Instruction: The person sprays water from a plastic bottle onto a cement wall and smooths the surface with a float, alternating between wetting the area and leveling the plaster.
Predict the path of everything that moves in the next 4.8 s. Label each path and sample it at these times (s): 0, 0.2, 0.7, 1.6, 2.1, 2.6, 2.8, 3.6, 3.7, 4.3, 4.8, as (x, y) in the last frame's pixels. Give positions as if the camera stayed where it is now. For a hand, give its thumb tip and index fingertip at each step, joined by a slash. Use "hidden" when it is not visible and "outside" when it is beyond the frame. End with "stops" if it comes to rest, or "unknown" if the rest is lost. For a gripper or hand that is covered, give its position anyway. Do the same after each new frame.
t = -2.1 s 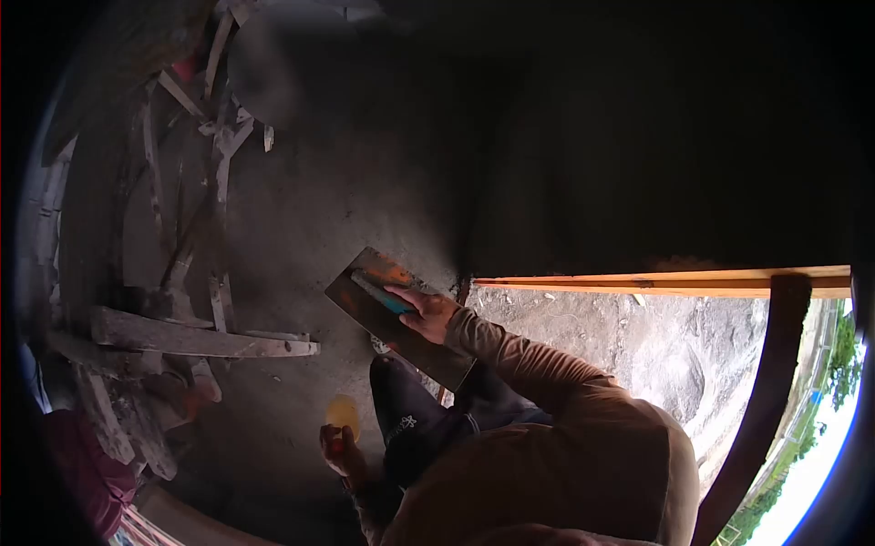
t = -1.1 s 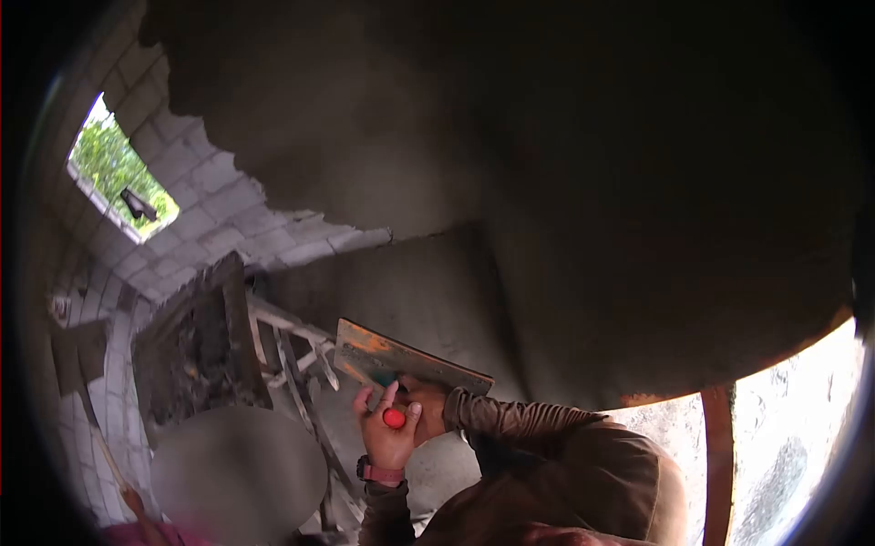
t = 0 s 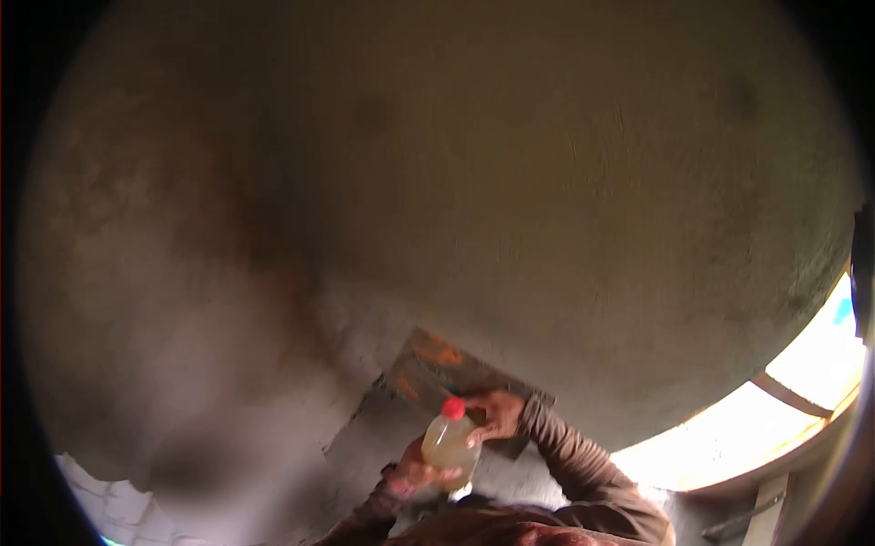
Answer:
plastic bottle with red cap: (450, 448) (445, 432) (424, 385) (426, 439) (477, 438) (486, 436) (455, 426) (479, 441) (480, 442) (458, 420) (405, 410)
rectangular plastering float with teal handle: (463, 386) (510, 405) (571, 482) (516, 510) (521, 524) (541, 503) (551, 487) (546, 468) (547, 469) (560, 432) (586, 429)
left hand: (452, 473)/(453, 435) (457, 439)/(456, 406) (464, 363)/(481, 338) (425, 445)/(435, 438) (480, 439)/(481, 438) (492, 437)/(495, 435) (461, 427)/(463, 427) (483, 438)/(487, 440) (484, 438)/(489, 440) (455, 421)/(462, 416) (400, 411)/(406, 404)
right hand: (469, 448)/(450, 410) (503, 424)/(498, 399) (561, 427)/(577, 411) (524, 509)/(531, 516) (528, 524)/(535, 530) (549, 505)/(545, 512) (558, 487)/(553, 493) (548, 473)/(545, 476) (549, 473)/(547, 476) (550, 433)/(553, 437) (581, 429)/(582, 430)

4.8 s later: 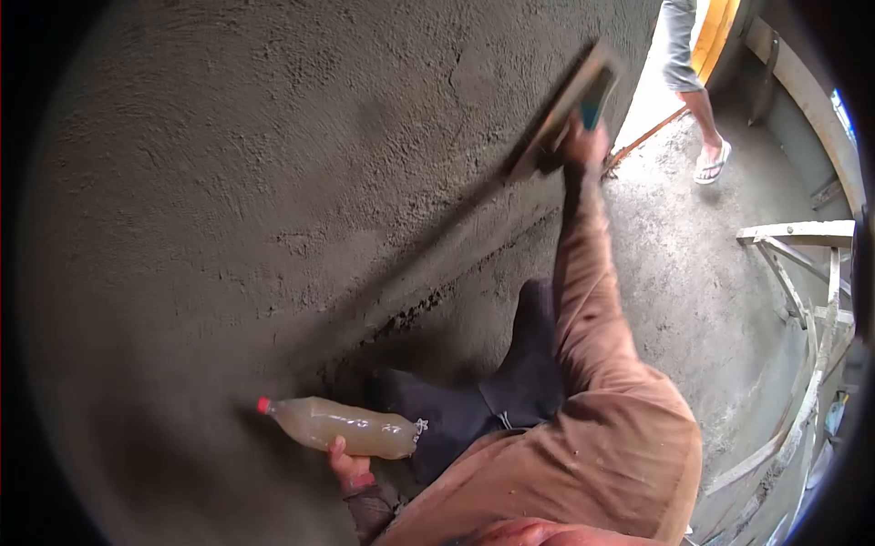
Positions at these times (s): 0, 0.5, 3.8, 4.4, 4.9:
plastic bottle with red cap: (344, 427) (337, 408) (321, 412) (225, 427) (329, 417)
rectangular plastering float with teal handle: (566, 113) (553, 121) (347, 106) (211, 235) (229, 262)
left hand: (339, 440)/(336, 417) (338, 428)/(330, 397) (317, 414)/(323, 387) (224, 431)/(226, 396) (330, 431)/(325, 406)
right hand: (561, 121)/(563, 125) (543, 130)/(549, 131) (361, 141)/(383, 127) (242, 258)/(247, 230) (268, 281)/(263, 258)

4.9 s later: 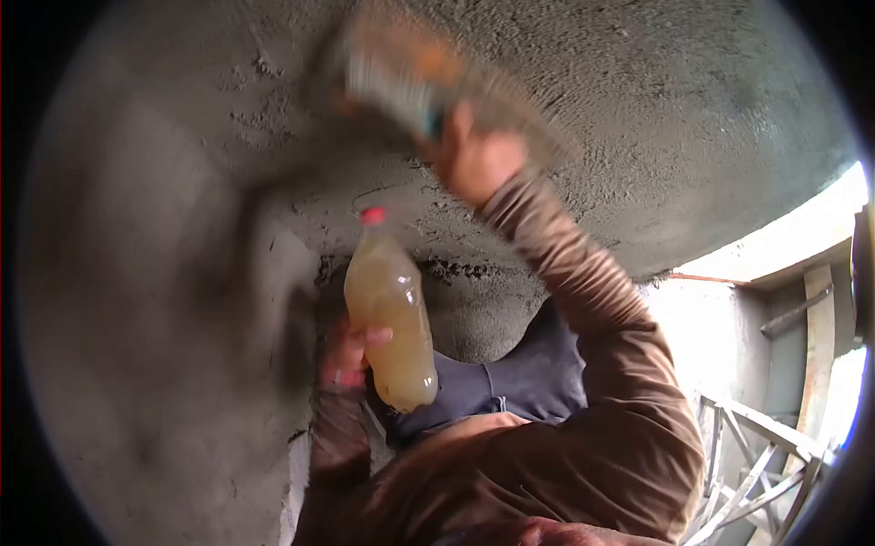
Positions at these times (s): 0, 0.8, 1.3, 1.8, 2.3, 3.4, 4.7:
plastic bottle with red cap: (390, 317) (351, 381) (343, 394) (361, 366) (392, 369) (190, 295) (298, 322)
rectangular plastering float with teal handle: (444, 93) outside (586, 37) (674, 100) (763, 71) (624, 29) (409, 120)
left hand: (384, 332)/(388, 301) (344, 398)/(342, 359) (338, 414)/(332, 374) (349, 380)/(349, 345) (376, 386)/(373, 344) (178, 249)/(201, 219) (292, 331)/(291, 305)
right hand: (467, 145)/(484, 123) (469, 53)/(515, 42) (573, 87)/(606, 81) (655, 137)/(676, 137) (753, 83)/(764, 92) (613, 56)/(633, 57) (443, 147)/(419, 117)

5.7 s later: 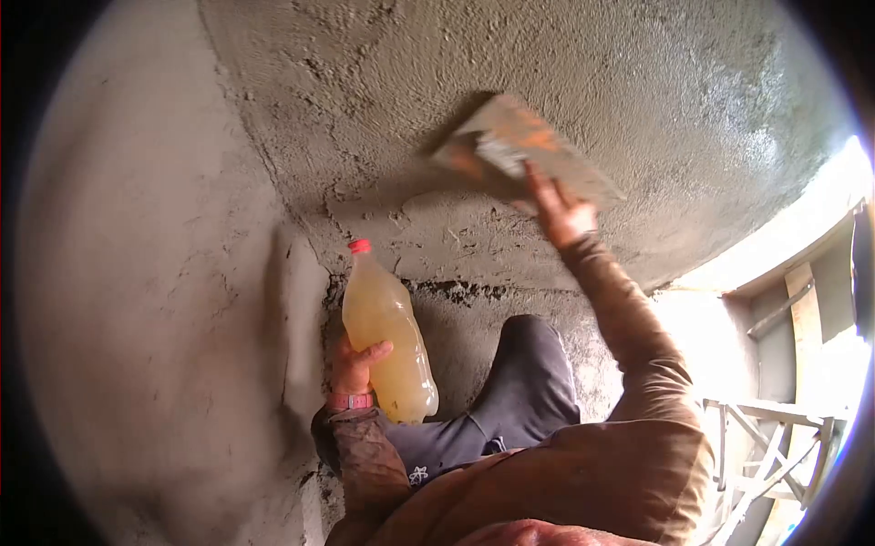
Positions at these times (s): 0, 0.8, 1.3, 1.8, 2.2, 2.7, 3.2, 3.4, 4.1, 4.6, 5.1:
plastic bottle with red cap: (387, 336) (476, 286) (404, 317) (382, 327) (383, 326) (388, 340) (250, 99) (289, 178) (361, 318) (361, 329) (346, 341)
rectangular plastering float with teal handle: (525, 162) (643, 41) (623, 45) (621, 59) (567, 159) (491, 96) (577, 91) (610, 53) (575, 71) outside outside
left hand: (385, 342)/(381, 318) (477, 283)/(486, 262) (408, 328)/(404, 296) (383, 335)/(378, 310) (378, 330)/(372, 304) (371, 325)/(383, 310) outside (288, 11)/(338, 52) (336, 293)/(360, 272) (370, 329)/(353, 305) (362, 354)/(341, 326)
right hand: (538, 176)/(530, 148) (605, 50)/(640, 20) (599, 68)/(618, 47) (602, 102)/(622, 76) (575, 180)/(587, 160) (504, 119)/(502, 91) (578, 125)/(594, 93) (604, 84)/(628, 55) (579, 99)/(591, 66) (436, 1)/outside outside

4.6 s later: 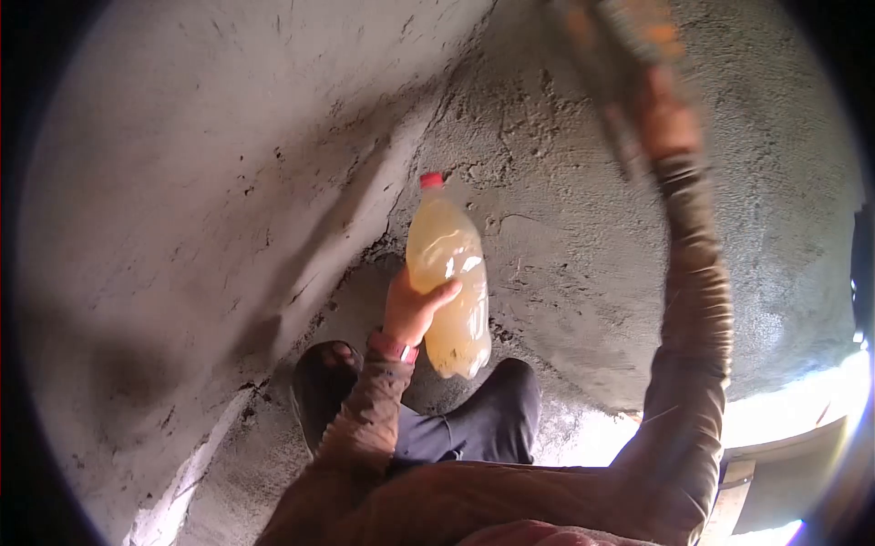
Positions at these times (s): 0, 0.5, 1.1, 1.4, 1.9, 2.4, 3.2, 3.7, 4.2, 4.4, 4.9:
plastic bottle with red cap: (448, 278) (431, 279) (432, 281) (434, 281) (435, 285) (439, 290) (440, 289) (442, 290) (444, 289) (443, 289) (467, 318)
rectangular plastering float with teal handle: (632, 66) (685, 83) (636, 72) (627, 130) (610, 91) (613, 79) (686, 105) (736, 96) (636, 253) (696, 182) (639, 343)
left hand: (461, 282)/(452, 257) (441, 297)/(432, 266) (442, 293)/(432, 265) (441, 290)/(430, 260) (443, 296)/(431, 267) (448, 297)/(438, 270) (447, 297)/(435, 266) (449, 300)/(437, 267) (452, 297)/(440, 266) (447, 293)/(433, 263) (469, 313)/(470, 296)
right hand: (639, 105)/(647, 81) (667, 108)/(674, 97) (624, 91)/(643, 78) (626, 156)/(629, 137) (621, 123)/(622, 106) (626, 110)/(637, 109) (690, 120)/(697, 105) (747, 113)/(755, 101) (637, 265)/(642, 256) (694, 204)/(706, 201) (630, 360)/(638, 357)

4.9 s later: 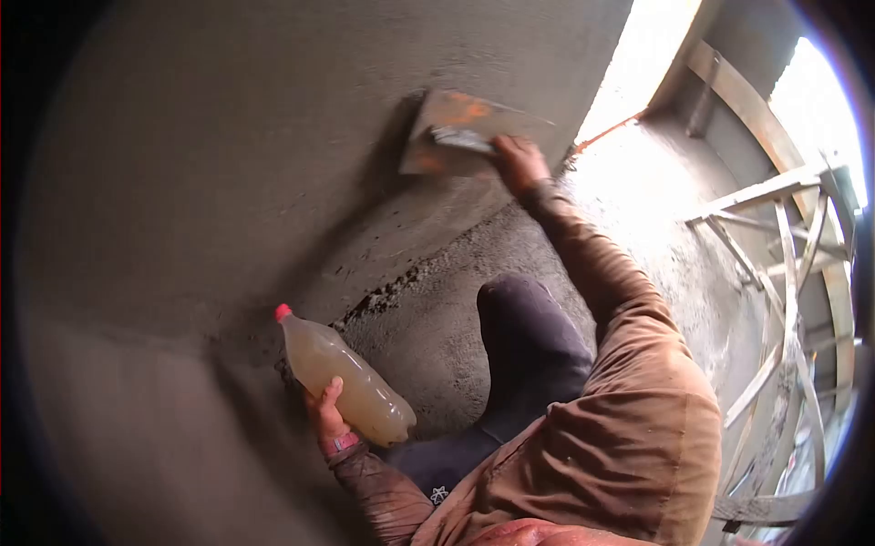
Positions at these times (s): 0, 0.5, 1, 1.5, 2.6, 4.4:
plastic bottle with red cap: (344, 378) (496, 268) (485, 252) (506, 223) (413, 274) (416, 263)
rectangular plastering float with teal handle: (474, 139) (628, 222) (581, 144) (552, 187) (485, 167) (513, 178)
left hand: (336, 381)/(323, 360) (487, 251)/(491, 253) (478, 231)/(462, 229) (514, 212)/(501, 210) (423, 287)/(408, 267) (428, 280)/(411, 258)
right hand: (493, 161)/(495, 148) (630, 225)/(632, 228) (593, 138)/(580, 144) (561, 175)/(550, 190) (488, 163)/(482, 176) (505, 177)/(515, 183)

